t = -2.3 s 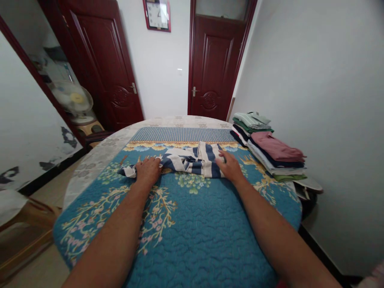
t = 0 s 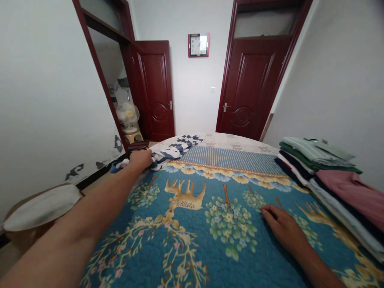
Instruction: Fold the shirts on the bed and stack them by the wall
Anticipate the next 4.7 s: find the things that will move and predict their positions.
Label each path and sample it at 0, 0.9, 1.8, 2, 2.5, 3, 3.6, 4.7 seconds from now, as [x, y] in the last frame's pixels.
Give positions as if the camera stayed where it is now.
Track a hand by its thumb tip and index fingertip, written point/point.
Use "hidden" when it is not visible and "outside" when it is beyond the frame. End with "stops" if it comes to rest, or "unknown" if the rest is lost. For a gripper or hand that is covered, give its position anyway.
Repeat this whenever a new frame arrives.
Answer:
blue and white striped shirt: [165, 153] [161, 156] [151, 163] stops
pink shirt: [357, 194] [357, 194] [357, 194] [357, 194] [357, 194] [373, 198] [318, 187] [224, 211]
left hand: [155, 159]/[151, 156] [129, 185]/[130, 179] [211, 203]/[214, 202] [210, 200]/[213, 201] [213, 200]/[214, 201] [213, 200]/[213, 201] [227, 208]/[225, 206] unknown
right hand: [262, 210]/[259, 212] [263, 208]/[259, 210] [264, 208]/[260, 208] [264, 209]/[260, 209] [289, 203]/[282, 199] [370, 223]/outside [316, 202]/[310, 195] [234, 229]/[235, 206]

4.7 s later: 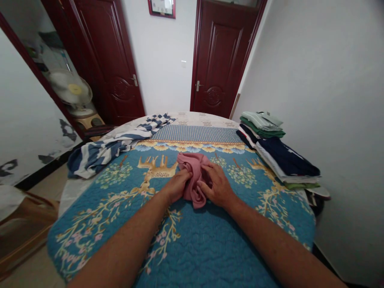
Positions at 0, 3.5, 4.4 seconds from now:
right hand: [199, 183]/[200, 168] [200, 180]/[197, 168] [238, 161]/[236, 155]

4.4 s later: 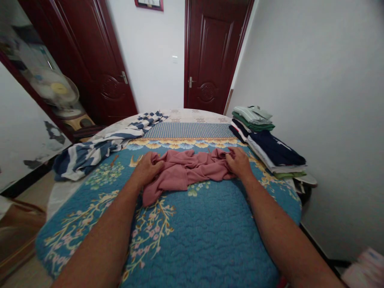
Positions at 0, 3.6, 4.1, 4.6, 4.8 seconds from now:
pink shirt: [189, 170] [125, 90] [114, 110] [103, 131] [99, 139]
left hand: [161, 161]/[158, 160] [128, 86]/[124, 86] unknown
right hand: [229, 155]/[227, 149] [219, 159]/[217, 160] stops

